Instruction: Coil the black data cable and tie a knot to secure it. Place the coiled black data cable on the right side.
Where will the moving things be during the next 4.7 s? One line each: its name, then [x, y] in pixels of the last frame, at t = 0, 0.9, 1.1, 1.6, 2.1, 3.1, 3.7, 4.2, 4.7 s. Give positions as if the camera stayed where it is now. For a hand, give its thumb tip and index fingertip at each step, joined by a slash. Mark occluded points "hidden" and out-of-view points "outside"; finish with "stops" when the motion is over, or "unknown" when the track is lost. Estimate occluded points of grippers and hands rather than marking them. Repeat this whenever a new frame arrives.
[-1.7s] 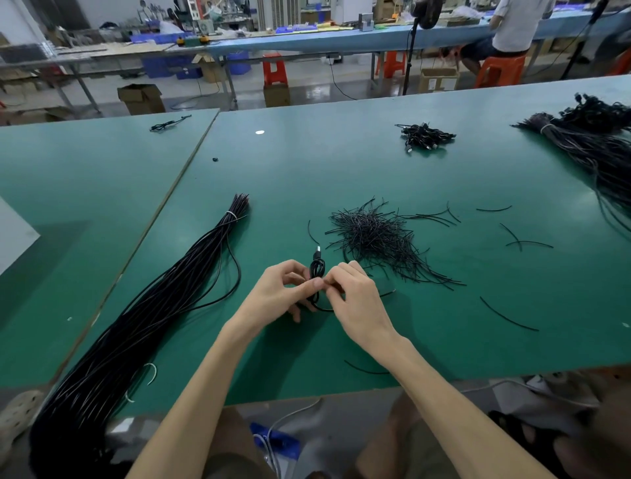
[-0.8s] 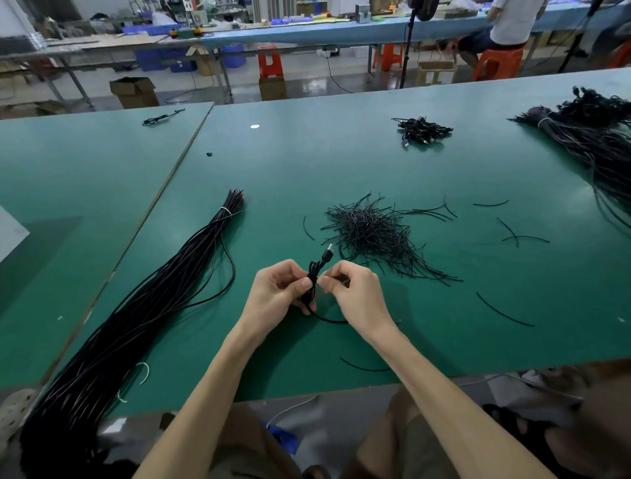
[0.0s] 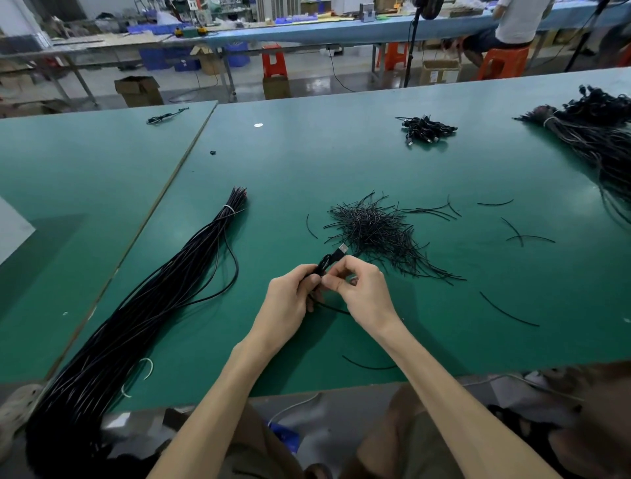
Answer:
black USB data cable: [319, 272] [316, 269] [318, 268] [274, 265] [290, 264] [389, 209] [461, 232] stops
left hand: [312, 276]/[323, 278] [317, 270]/[326, 276] [312, 269]/[317, 286] [270, 257]/[286, 264] [284, 258]/[300, 268] [396, 198]/[400, 215] [446, 231]/[444, 231] [314, 211]/[327, 206] [219, 257]/[208, 240]
right hand: [323, 278]/[328, 281] [323, 272]/[321, 272] [315, 271]/[318, 274] [319, 269]/[318, 270] [317, 271]/[314, 273] [334, 284]/[334, 291] unknown

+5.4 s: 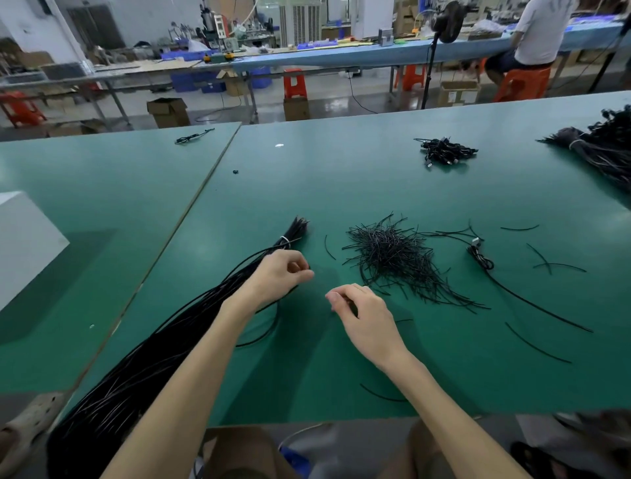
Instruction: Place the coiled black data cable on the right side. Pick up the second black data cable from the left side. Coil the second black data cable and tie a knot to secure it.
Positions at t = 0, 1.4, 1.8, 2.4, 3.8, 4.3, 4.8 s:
black USB data cable: [277, 312] [276, 346] [295, 310] [318, 300] [337, 288] [335, 283] [315, 299]
long bundle of black cables: [173, 341] [166, 342] [160, 338] stops
left hand: [312, 273]/[306, 277] [250, 270]/[246, 255] [256, 256]/[231, 235] [303, 297]/[301, 312] [292, 309]/[306, 331] [251, 252]/[263, 250] [261, 255]/[259, 266]
right hand: [332, 293]/[328, 301] [288, 309]/[287, 312] [351, 268]/[346, 274] [362, 265]/[348, 268] [357, 270]/[343, 288] [345, 277]/[337, 294] [329, 278]/[316, 291]

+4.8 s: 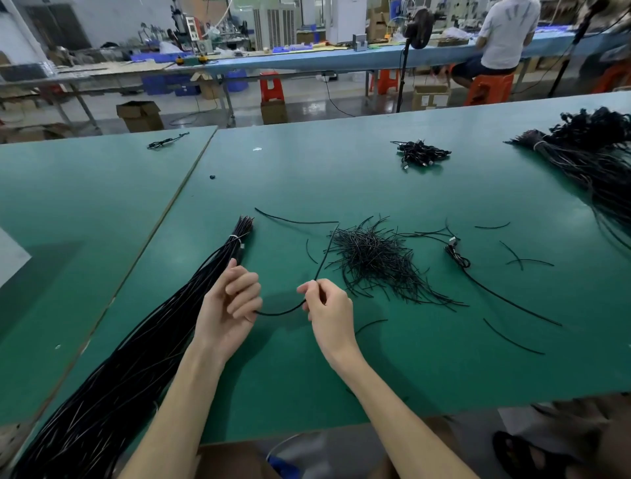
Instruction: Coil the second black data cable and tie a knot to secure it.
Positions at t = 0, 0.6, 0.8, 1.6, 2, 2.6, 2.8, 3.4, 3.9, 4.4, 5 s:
black USB data cable: [299, 305] [304, 295] [304, 291] [302, 287] [290, 283] [276, 298] [278, 298] [275, 289] [283, 296] [285, 286] [263, 289]
left hand: [241, 263]/[240, 275] [298, 293]/[305, 317] [297, 294]/[306, 307] [291, 294]/[308, 303] [290, 287]/[301, 284] [264, 278]/[286, 280] [266, 275]/[288, 281] [255, 271]/[266, 285] [279, 286]/[280, 313] [286, 290]/[288, 301] [246, 272]/[270, 278]
right hand: [312, 283]/[299, 297] [317, 274]/[305, 290] [319, 274]/[308, 284] [332, 272]/[318, 276] [308, 279]/[298, 277] [284, 293]/[273, 288] [286, 296]/[275, 291] [300, 289]/[293, 306] [316, 280]/[308, 277] [316, 278]/[303, 288] [278, 298]/[278, 309]

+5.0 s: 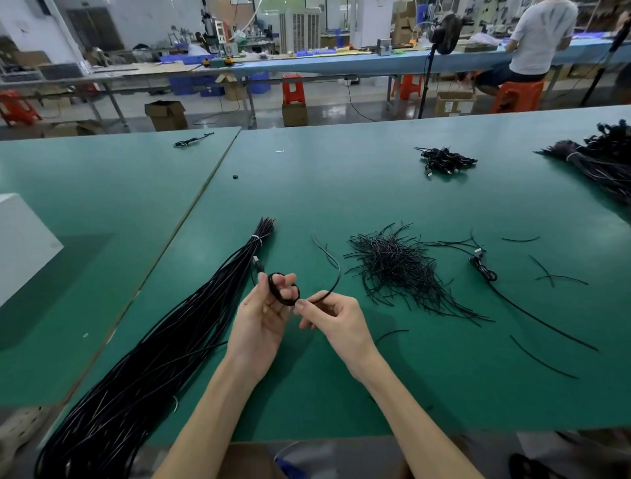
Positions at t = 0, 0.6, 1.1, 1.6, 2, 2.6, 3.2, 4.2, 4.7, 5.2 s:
black USB data cable: [284, 291] [317, 304] [307, 296] [283, 298] [279, 294] [313, 306] [282, 303] stops
left hand: [268, 273]/[291, 280] [314, 305]/[311, 330] [304, 301]/[310, 309] [269, 283]/[289, 284] [258, 280]/[265, 292] [310, 305]/[318, 324] [264, 285]/[276, 298] [263, 283]/[282, 295] [273, 290]/[288, 292] [272, 288]/[287, 305]
right hand: [299, 302]/[298, 312] [326, 286]/[319, 300] [330, 289]/[329, 291] [299, 309]/[299, 314] [304, 298]/[301, 312] [330, 284]/[320, 288] [338, 284]/[335, 287] [274, 322]/[296, 276] [291, 312]/[292, 294] [286, 318]/[295, 276]

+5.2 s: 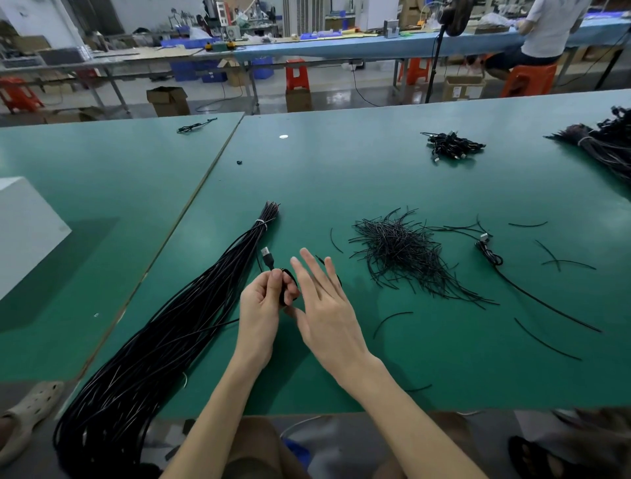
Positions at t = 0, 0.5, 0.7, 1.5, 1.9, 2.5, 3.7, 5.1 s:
black USB data cable: [284, 284] [266, 288] [264, 289] [293, 286] [296, 285] [299, 283] [304, 277] [343, 294]
left hand: [278, 270]/[293, 287] [258, 272]/[273, 282] [253, 274]/[270, 282] [292, 281]/[304, 281] [297, 279]/[303, 286] [289, 279]/[297, 285] [308, 275]/[310, 273] [347, 288]/[348, 290]
right hand: [291, 300]/[301, 258] [285, 304]/[292, 256] [291, 301]/[318, 253] [296, 303]/[297, 271] [295, 304]/[298, 271] [294, 299]/[298, 269] [314, 284]/[313, 253] [350, 307]/[352, 289]

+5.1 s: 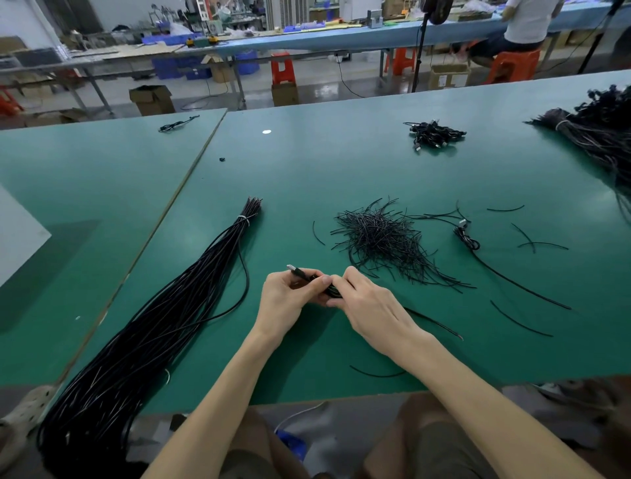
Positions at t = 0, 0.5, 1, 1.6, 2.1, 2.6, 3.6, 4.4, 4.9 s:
black USB data cable: [323, 284] [336, 285] [356, 267] [360, 263] [360, 267] [354, 267] [357, 259] [351, 269] [349, 268]
short black twist tie: [363, 301] [363, 301] [363, 301] [356, 311] [370, 266] [361, 268] hidden hidden hidden
left hand: [326, 278]/[327, 280] [329, 283]/[330, 279] [345, 288]/[344, 264] [342, 304]/[346, 307] [355, 277]/[341, 268] [357, 273]/[354, 258] [365, 281]/[362, 245] [363, 283]/[363, 264] [357, 281]/[356, 278]
right hand: [330, 296]/[332, 280] [335, 288]/[327, 281] [360, 271]/[354, 263] [366, 265]/[363, 258] [364, 268]/[359, 261] [363, 272]/[354, 265] [364, 266]/[354, 269] [359, 273]/[349, 281] [360, 271]/[353, 285]

